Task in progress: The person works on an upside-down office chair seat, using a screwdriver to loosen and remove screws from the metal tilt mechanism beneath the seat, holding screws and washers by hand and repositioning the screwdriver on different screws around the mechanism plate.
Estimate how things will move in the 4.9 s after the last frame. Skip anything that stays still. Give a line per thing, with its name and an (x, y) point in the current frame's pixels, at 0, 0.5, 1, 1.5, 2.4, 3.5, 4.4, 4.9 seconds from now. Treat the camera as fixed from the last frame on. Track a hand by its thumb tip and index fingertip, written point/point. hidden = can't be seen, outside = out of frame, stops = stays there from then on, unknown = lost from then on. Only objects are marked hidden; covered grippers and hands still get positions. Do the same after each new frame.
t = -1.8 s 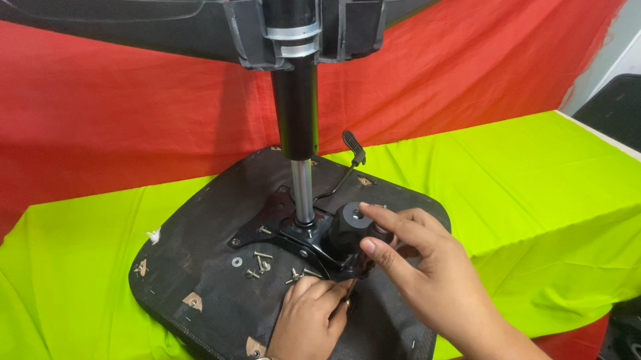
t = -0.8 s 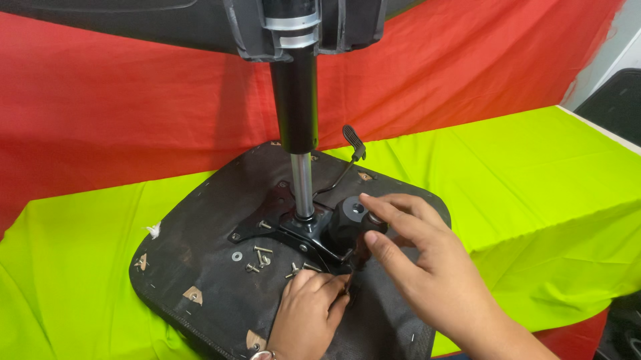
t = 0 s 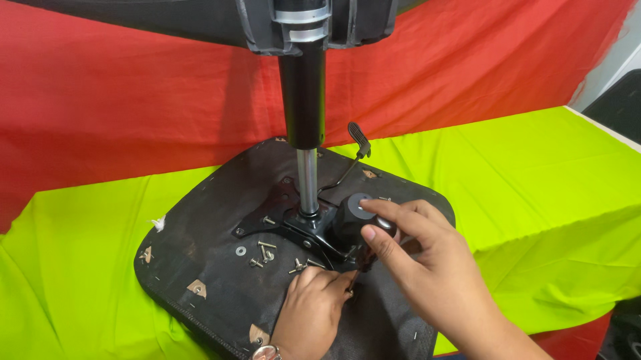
screwdriver with dark red handle: (369, 250) (368, 254) (368, 248) (370, 251) (383, 259) (371, 262) (381, 264) (392, 266)
left hand: (343, 294)/(352, 272) (347, 296)/(349, 278) (346, 297)/(349, 273) (349, 294)/(351, 275) (343, 293)/(354, 275) (358, 308)/(367, 282) (354, 303)/(366, 281) (351, 302)/(365, 285)
right hand: (370, 236)/(368, 207) (365, 239)/(365, 197) (381, 228)/(371, 191) (379, 236)/(361, 206) (387, 245)/(397, 248) (364, 248)/(380, 247) (381, 254)/(395, 250) (401, 250)/(408, 242)

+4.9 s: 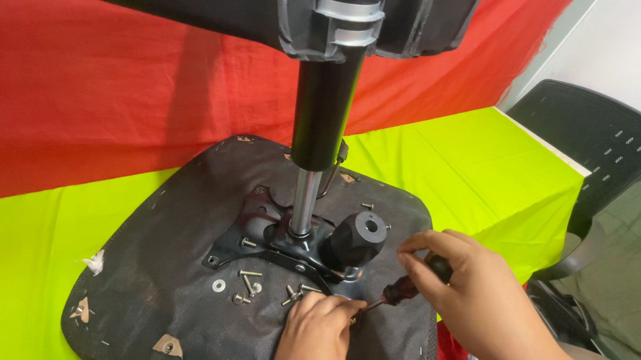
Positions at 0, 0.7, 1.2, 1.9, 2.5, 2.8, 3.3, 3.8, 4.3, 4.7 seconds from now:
screwdriver with dark red handle: (403, 288) (398, 287) (391, 288) (396, 287) (399, 295) (392, 287) (398, 280) (394, 283) (389, 279) (402, 293)
right hand: (413, 271)/(415, 261) (386, 283)/(392, 236) (385, 289)/(377, 253) (388, 274)/(378, 251) (403, 298)/(395, 271) (398, 275)/(416, 272) (399, 251)/(409, 252) (389, 269)/(406, 254) (406, 247)/(384, 238) (403, 251)/(399, 243)

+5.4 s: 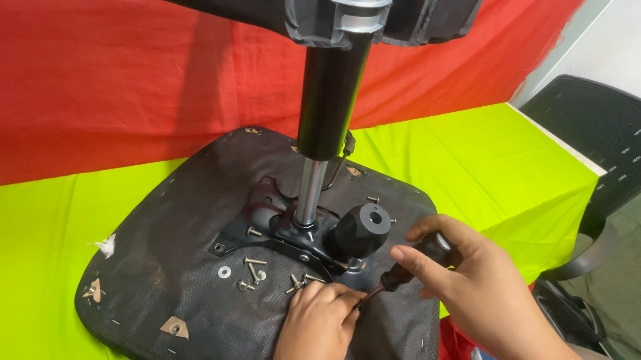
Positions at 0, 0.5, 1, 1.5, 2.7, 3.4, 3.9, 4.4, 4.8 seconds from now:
screwdriver with dark red handle: (400, 273) (395, 263) (403, 271) (404, 275) (410, 280) (401, 263) (423, 278) (400, 267) (412, 272)
left hand: (356, 314)/(364, 292) (355, 309)/(360, 291) (354, 307)/(358, 292) (352, 311)/(358, 291) (347, 315)/(351, 298) (357, 316)/(360, 294) (357, 320)/(355, 301) stops
right hand: (397, 255)/(409, 243) (423, 227)/(402, 212) (408, 267)/(394, 223) (400, 238)/(421, 273) (404, 274)/(392, 231) (392, 261)/(394, 229) (423, 278)/(399, 229) (381, 273)/(398, 250) (386, 272)/(416, 256)

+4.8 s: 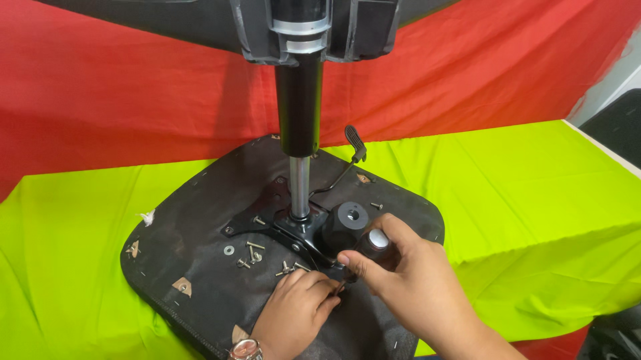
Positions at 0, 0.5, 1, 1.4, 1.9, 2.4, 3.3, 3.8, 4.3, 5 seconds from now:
screwdriver with dark red handle: (364, 259) (374, 267) (365, 264) (371, 261) (375, 275) (372, 260) (356, 273) (356, 258) (355, 268) (351, 263)
right hand: (337, 255)/(373, 247) (357, 271)/(377, 232) (361, 244)/(375, 245) (364, 246)/(362, 227) (363, 254)/(366, 238) (374, 225)/(397, 230) (348, 268)/(330, 225) (350, 228)/(370, 234) (341, 233)/(370, 234) (355, 233)/(342, 230)

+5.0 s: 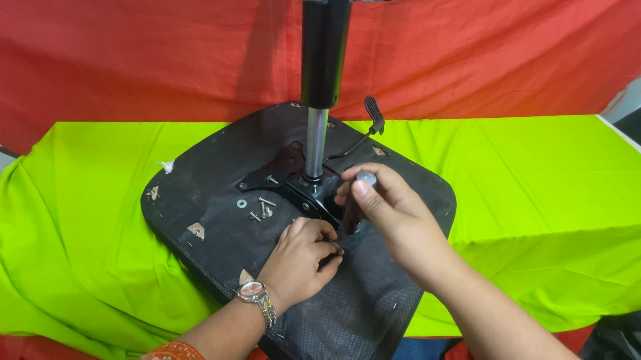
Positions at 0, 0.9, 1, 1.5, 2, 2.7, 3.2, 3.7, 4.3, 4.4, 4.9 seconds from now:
screwdriver with dark red handle: (353, 215) (360, 214) (364, 219) (368, 221) (364, 216) (349, 220) (359, 218) (360, 226) (348, 216) (356, 225) (367, 225)
right hand: (360, 186)/(348, 184) (363, 188)/(361, 175) (356, 197)/(374, 189) (357, 186)/(369, 189) (351, 194)/(376, 190) (340, 201)/(357, 197) (354, 167)/(352, 184) (353, 187)/(368, 189) (348, 202)/(349, 189) (344, 204)/(370, 203) (363, 185)/(364, 190)

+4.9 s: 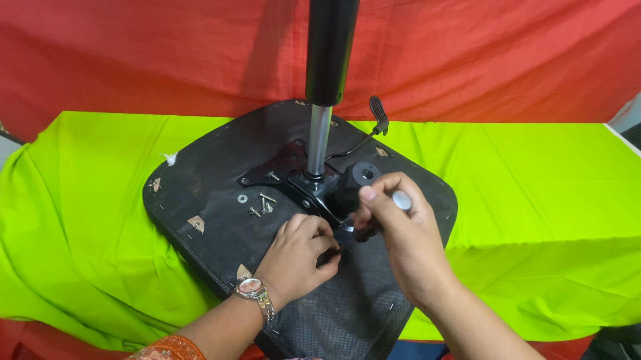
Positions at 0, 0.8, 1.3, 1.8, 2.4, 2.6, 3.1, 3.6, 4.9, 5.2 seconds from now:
screwdriver with dark red handle: (369, 226) (370, 222) (369, 231) (364, 219) (370, 228) (362, 221) (369, 228) (361, 215) (373, 229) (362, 220)
right hand: (366, 186)/(367, 191) (385, 171)/(378, 182) (367, 191)/(386, 207) (382, 180)/(367, 181) (364, 188)/(369, 196) (379, 174)/(373, 180) (363, 188)/(374, 196) (370, 186)/(365, 184) (355, 191)/(368, 199) (368, 197)/(362, 188)

